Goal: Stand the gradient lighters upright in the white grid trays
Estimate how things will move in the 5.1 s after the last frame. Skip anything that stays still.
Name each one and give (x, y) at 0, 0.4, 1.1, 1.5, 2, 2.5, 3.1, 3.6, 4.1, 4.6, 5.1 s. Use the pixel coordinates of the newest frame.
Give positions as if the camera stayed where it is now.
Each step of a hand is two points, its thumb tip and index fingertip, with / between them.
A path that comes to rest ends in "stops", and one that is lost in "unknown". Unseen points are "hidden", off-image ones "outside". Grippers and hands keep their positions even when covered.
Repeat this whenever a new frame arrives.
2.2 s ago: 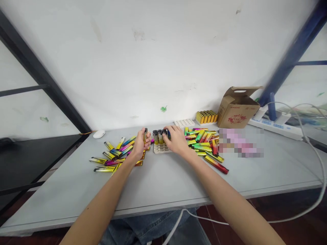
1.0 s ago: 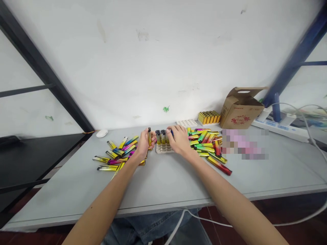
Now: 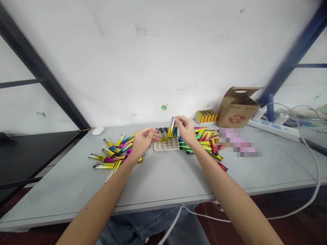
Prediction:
silver-gold gradient lighter: (172, 127) (171, 134) stops
blue-gold gradient lighter: (128, 139) (131, 138) (135, 138) (137, 138) (145, 126) (164, 129) (186, 122) (186, 126) (169, 133) (161, 156) (163, 155)
silver-gold gradient lighter: (120, 140) (120, 140) (120, 140) (120, 140) (120, 140) (120, 140) (120, 140) (120, 140) (125, 138) (130, 136) (135, 129)
left hand: (157, 128)/(158, 133) (145, 133)/(145, 132) (137, 138)/(137, 137) (136, 139)/(139, 134) (145, 130)/(150, 126) (157, 137)/(160, 139) (152, 131)/(152, 127) (154, 137)/(154, 133) (137, 137)/(136, 134) (131, 138)/(131, 133) (134, 131)/(135, 129)
right hand: (175, 120)/(172, 121) (173, 128)/(172, 129) (170, 130)/(170, 128) (170, 129)/(171, 131) (172, 129)/(169, 127) (164, 126)/(165, 135) (180, 117)/(180, 118) (183, 118)/(179, 121) (167, 134)/(162, 134) (155, 159)/(154, 153) (158, 149)/(154, 145)

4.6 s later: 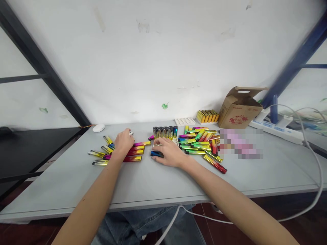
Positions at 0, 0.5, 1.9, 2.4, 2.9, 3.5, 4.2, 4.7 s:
silver-gold gradient lighter: (129, 134) (134, 126) (185, 130) (186, 128) (175, 129) (151, 130) (152, 134) (154, 136)
left hand: (131, 136)/(130, 131) (134, 129)/(135, 127) (153, 131)/(157, 132) (154, 132)/(157, 135) (162, 138)/(163, 136) (157, 129)/(159, 131) (150, 125)/(153, 135) (154, 129)/(156, 136)
right hand: (154, 158)/(153, 152) (157, 147)/(153, 144) (188, 119)/(188, 128) (189, 117)/(188, 129) (175, 122)/(171, 125) (172, 124)/(166, 127) (174, 124)/(166, 128) (175, 124)/(167, 127)

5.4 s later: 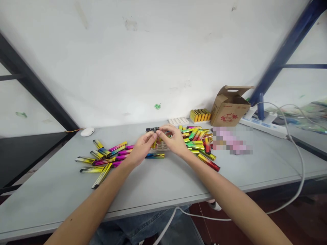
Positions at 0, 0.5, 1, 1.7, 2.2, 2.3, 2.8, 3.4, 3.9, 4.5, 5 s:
silver-gold gradient lighter: (155, 138) (170, 129) (169, 135) (169, 135) (169, 135) (169, 135) (169, 135) (169, 135) (169, 135) (169, 135) hidden
magenta-gold gradient lighter: hidden hidden (144, 139) (144, 139) (145, 140) (144, 140) (142, 140) (133, 133) (133, 135) (134, 132) (132, 131)
left hand: (158, 134)/(159, 141) (148, 130)/(148, 131) (129, 139)/(127, 136) (144, 140)/(142, 138) (144, 143)/(143, 141) (144, 142)/(143, 141) (143, 141)/(144, 139) (136, 131)/(135, 125) (139, 133)/(138, 134) (132, 122)/(139, 129) (131, 124)/(138, 130)
right hand: (157, 133)/(157, 133) (173, 120)/(171, 122) (172, 131)/(169, 130) (171, 129)/(167, 128) (171, 130)/(168, 129) (171, 129)/(167, 128) (172, 128)/(168, 127) (172, 128)/(168, 127) (172, 129)/(169, 128) (175, 127)/(170, 127) (169, 131)/(164, 131)

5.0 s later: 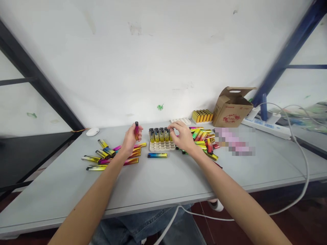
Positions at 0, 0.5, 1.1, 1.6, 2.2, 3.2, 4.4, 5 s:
magenta-gold gradient lighter: (136, 131) (141, 136) (141, 133) (134, 133) (138, 134) (143, 140) hidden hidden
left hand: (135, 123)/(141, 130) (142, 136)/(143, 135) (141, 134)/(143, 133) (136, 123)/(140, 129) (144, 135)/(141, 138) (147, 143)/(143, 144) (157, 149)/(153, 139) (159, 150)/(152, 139)
right hand: (172, 130)/(167, 131) (172, 131)/(167, 131) (171, 132)/(167, 132) (170, 132)/(166, 130) (169, 133)/(166, 130) (170, 132)/(167, 128) (192, 127)/(188, 123) (180, 133)/(176, 133)

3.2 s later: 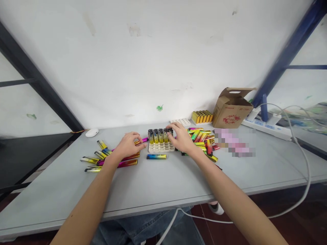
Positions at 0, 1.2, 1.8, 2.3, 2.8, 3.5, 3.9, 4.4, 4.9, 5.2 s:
left hand: (146, 144)/(142, 145) (157, 150)/(152, 140) (158, 151)/(151, 140) (159, 150)/(152, 141) (159, 150)/(151, 142) (147, 137)/(145, 135) (137, 135)/(131, 134) (126, 137)/(116, 139) (120, 143)/(116, 136) (120, 143)/(116, 138)
right hand: (170, 133)/(166, 128) (191, 127)/(187, 124) (180, 134)/(175, 134) (177, 135)/(177, 136) (178, 133)/(175, 131) (172, 133)/(171, 127) (169, 152)/(170, 134) (170, 150)/(171, 138) stops

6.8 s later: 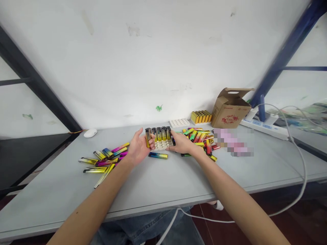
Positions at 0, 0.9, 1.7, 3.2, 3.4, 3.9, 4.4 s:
silver-gold gradient lighter: (148, 137) (152, 144) (142, 133) (148, 136) stops
left hand: (144, 128)/(152, 136) (152, 135)/(153, 142) (136, 125)/(146, 134) (145, 136)/(146, 134) (146, 136)/(147, 134) (148, 138)/(147, 138) (149, 141)/(148, 140)
right hand: (167, 148)/(169, 136) (166, 149)/(169, 136) (166, 148)/(168, 135) (166, 148)/(169, 133) (166, 149)/(168, 134) (166, 148)/(168, 134) (175, 130)/(177, 127)

